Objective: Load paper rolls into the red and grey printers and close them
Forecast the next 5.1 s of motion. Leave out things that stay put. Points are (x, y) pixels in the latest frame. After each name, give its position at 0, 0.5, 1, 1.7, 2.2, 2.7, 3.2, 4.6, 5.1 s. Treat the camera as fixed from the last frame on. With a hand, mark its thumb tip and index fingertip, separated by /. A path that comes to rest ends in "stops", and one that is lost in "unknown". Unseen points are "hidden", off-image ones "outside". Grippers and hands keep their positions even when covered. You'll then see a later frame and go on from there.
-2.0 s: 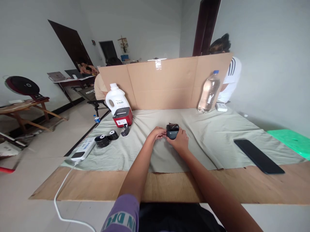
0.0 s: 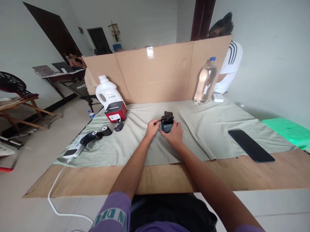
black paper roll with white core: hidden hidden hidden hidden hidden hidden (151, 120) (153, 129) (155, 126)
left hand: (159, 122)/(162, 120) (159, 122)/(162, 120) (159, 122)/(161, 118) (160, 122)/(163, 118) (166, 122)/(168, 120) (165, 120)/(167, 117) (151, 124)/(151, 118) (155, 131)/(155, 124) (152, 130)/(150, 118)
right hand: (163, 130)/(173, 121) (163, 130)/(173, 122) (162, 130)/(173, 122) (166, 128)/(170, 123) (173, 128)/(169, 129) (176, 128)/(171, 129) (174, 125)/(170, 128) (160, 127)/(157, 123) (161, 125)/(159, 123)

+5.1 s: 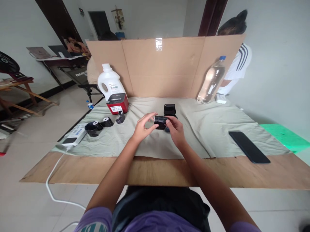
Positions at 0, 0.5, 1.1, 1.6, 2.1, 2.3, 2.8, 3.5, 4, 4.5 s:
black paper roll with white core: (160, 121) (161, 123) (161, 122) (160, 124) (160, 125) (160, 126) (158, 126) (151, 121) (149, 122) (153, 125)
left hand: (157, 125)/(156, 113) (159, 128)/(157, 119) (159, 127)/(158, 119) (160, 128)/(159, 122) (161, 129)/(160, 125) (160, 129)/(160, 126) (161, 128)/(158, 127) (154, 122)/(153, 121) (152, 121)/(152, 122) (156, 126)/(155, 123)
right hand: (167, 120)/(164, 119) (167, 120)/(165, 123) (164, 124)/(164, 117) (162, 125)/(162, 122) (161, 126)/(163, 121) (159, 127)/(162, 123) (160, 127)/(160, 124) (156, 130)/(155, 126) (153, 138)/(151, 138) (151, 143)/(149, 143)

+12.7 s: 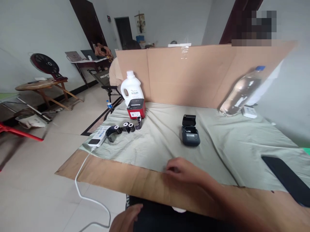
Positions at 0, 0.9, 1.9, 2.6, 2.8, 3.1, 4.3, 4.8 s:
black paper roll with white core: (131, 128) (131, 128) (165, 132) (183, 131) (186, 130) (193, 128) (191, 129) (189, 128)
right hand: (170, 172)/(168, 177) (147, 131)/(146, 128) (168, 136)/(161, 125) (181, 134)/(181, 132) (185, 134)/(184, 131) (192, 129)/(190, 123) (193, 129)/(194, 128) (194, 130)/(191, 128)

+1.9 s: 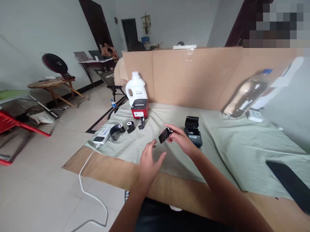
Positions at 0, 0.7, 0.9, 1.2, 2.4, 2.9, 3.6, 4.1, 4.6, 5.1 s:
black paper roll with white core: (167, 133) (185, 132) (188, 131) (195, 130) (193, 131) (191, 130) (193, 128) (194, 128) hidden hidden
left hand: (162, 152)/(158, 142) (179, 132)/(179, 133) (178, 132)/(177, 129) (183, 135)/(182, 133) (185, 137)/(185, 134) (185, 137)/(186, 135) (185, 137)/(187, 135) (185, 138)/(186, 135) (189, 142)/(192, 134) (190, 144)/(196, 141)
right hand: (170, 136)/(164, 126) (183, 135)/(183, 134) (188, 136)/(187, 133) (194, 131)/(192, 125) (196, 131)/(196, 130) (196, 132)/(193, 130) (198, 127)/(197, 123) (197, 123)/(197, 124) (200, 136)/(197, 136) (198, 123)/(196, 122)

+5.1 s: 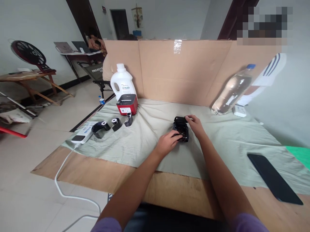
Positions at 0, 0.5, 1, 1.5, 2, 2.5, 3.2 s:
grey portable printer: (181, 131) (181, 131) (181, 132) (180, 132) (180, 133) (189, 122) (216, 120)
left hand: (177, 140)/(183, 137) (179, 140)/(184, 137) (177, 138)/(181, 128) (176, 138)/(176, 124) (179, 143)/(174, 124) (184, 132)/(182, 115) (213, 126)/(213, 114)
right hand: (185, 118)/(184, 118) (186, 128)/(183, 121) (185, 129)/(183, 120) (185, 129)/(183, 120) (189, 126)/(186, 123) (201, 114)/(193, 110) (228, 114)/(222, 113)

